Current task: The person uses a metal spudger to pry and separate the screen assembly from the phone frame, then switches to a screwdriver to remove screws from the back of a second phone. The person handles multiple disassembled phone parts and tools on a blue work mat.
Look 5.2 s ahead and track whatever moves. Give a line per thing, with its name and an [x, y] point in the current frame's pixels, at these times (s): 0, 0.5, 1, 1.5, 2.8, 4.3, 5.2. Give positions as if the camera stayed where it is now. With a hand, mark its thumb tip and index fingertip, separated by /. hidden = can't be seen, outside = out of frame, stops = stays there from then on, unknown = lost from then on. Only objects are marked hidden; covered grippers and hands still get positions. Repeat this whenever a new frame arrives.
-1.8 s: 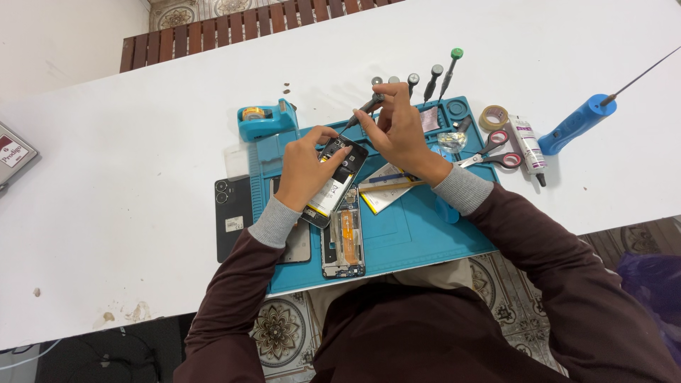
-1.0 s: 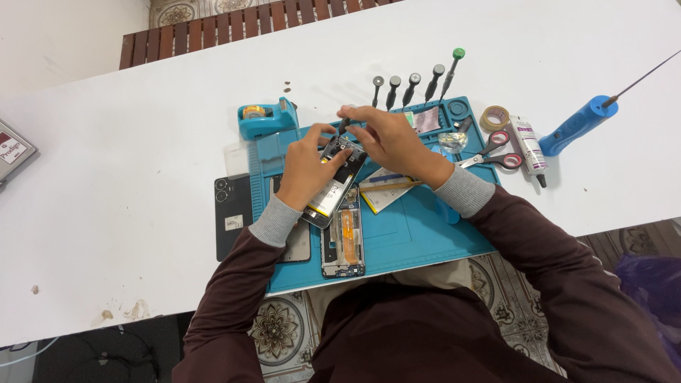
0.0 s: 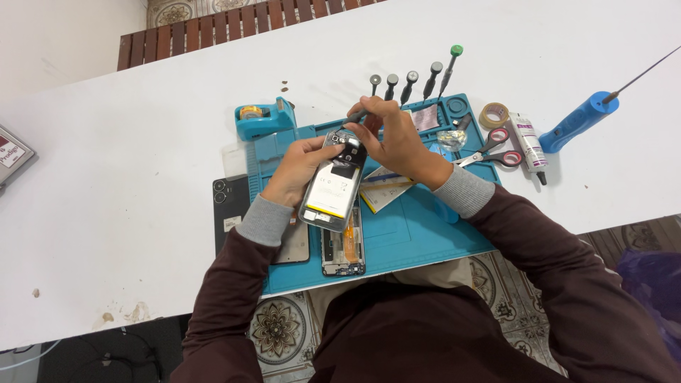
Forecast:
opened black phone with white battery exposed: [333, 181] [353, 189] [348, 177] [348, 181] [350, 183] [351, 192] [354, 193]
dark gray precision screwdriver: [355, 118] [319, 145] [364, 109] [345, 132] [346, 133] [368, 131] [371, 136]
left hand: [338, 147]/[345, 142] [340, 147]/[348, 145] [343, 146]/[347, 121] [341, 149]/[342, 125] [342, 145]/[345, 125] [354, 161]/[355, 141] [359, 162]/[355, 143]
right hand: [350, 129]/[361, 100] [341, 146]/[336, 130] [364, 115]/[376, 99] [356, 135]/[364, 120] [354, 136]/[362, 120] [364, 148]/[367, 126] [360, 147]/[371, 136]

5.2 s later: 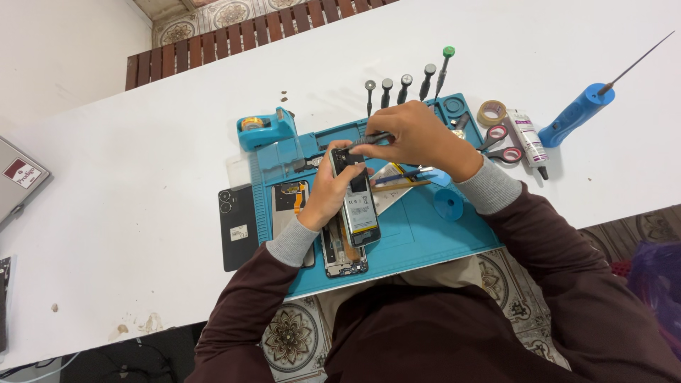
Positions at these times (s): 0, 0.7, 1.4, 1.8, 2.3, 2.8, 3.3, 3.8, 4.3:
opened black phone with white battery exposed: [356, 197] [356, 195] [356, 195] [356, 194] [355, 193] [360, 202] [355, 199] [298, 161] [288, 160]
dark gray precision screwdriver: [370, 139] [367, 141] [369, 139] [366, 141] [365, 141] [368, 120] [370, 124] [376, 131] [356, 132]
left hand: [360, 166]/[356, 148] [359, 163]/[357, 148] [359, 162]/[356, 147] [357, 160]/[356, 147] [355, 158]/[356, 146] [369, 170]/[370, 157] [359, 165]/[361, 149] [255, 120]/[284, 115] [236, 121]/[272, 108]
right hand: [360, 152]/[370, 139] [358, 155]/[358, 140] [356, 152]/[368, 140] [358, 154]/[356, 140] [358, 154]/[356, 141] [361, 128]/[357, 116] [359, 132]/[357, 121] [366, 136]/[365, 129] [356, 141]/[348, 127]

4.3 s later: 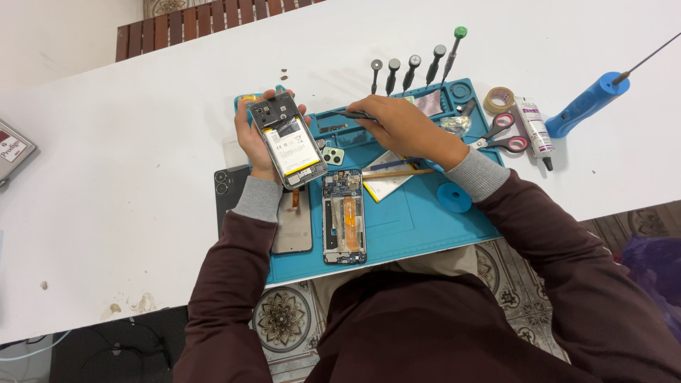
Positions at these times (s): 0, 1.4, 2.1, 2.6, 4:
opened black phone with white battery exposed: [287, 141] [298, 142] [311, 150] [305, 144] [304, 143]
dark gray precision screwdriver: [359, 115] [347, 104] [344, 114] stops
left hand: [234, 98]/[272, 86] [254, 100]/[289, 80] [291, 106]/[312, 85] [272, 103]/[294, 84] [300, 112]/[296, 82]
right hand: [358, 124]/[350, 109] [354, 113]/[344, 95] [353, 122]/[342, 108] stops

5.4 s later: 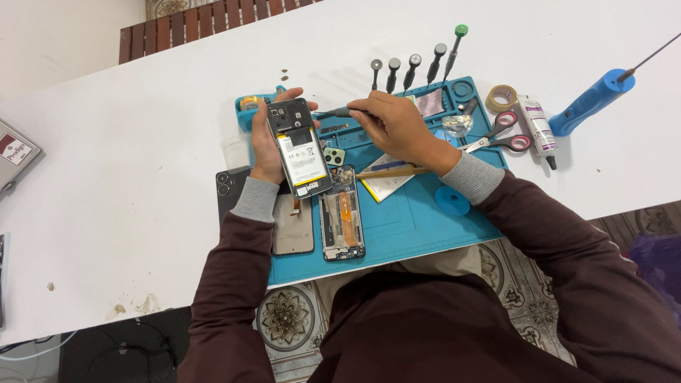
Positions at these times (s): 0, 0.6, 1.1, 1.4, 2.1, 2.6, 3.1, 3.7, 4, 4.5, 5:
dark gray precision screwdriver: [343, 112] [344, 111] [345, 111] [346, 110] [346, 110] [344, 122] [344, 125] stops
left hand: [259, 97]/[303, 83] [265, 98]/[305, 85] [265, 98]/[305, 85] [265, 99]/[305, 85] [266, 99]/[305, 85] [268, 99]/[309, 88] [276, 102]/[313, 89] [286, 106]/[317, 90] stops
right hand: [354, 117]/[351, 108] [355, 115]/[351, 108] [355, 114]/[352, 107] [355, 114]/[352, 107] [355, 114]/[353, 107] [353, 121]/[350, 116] [351, 124]/[349, 119] [348, 130]/[346, 121] [344, 140]/[348, 128] stops

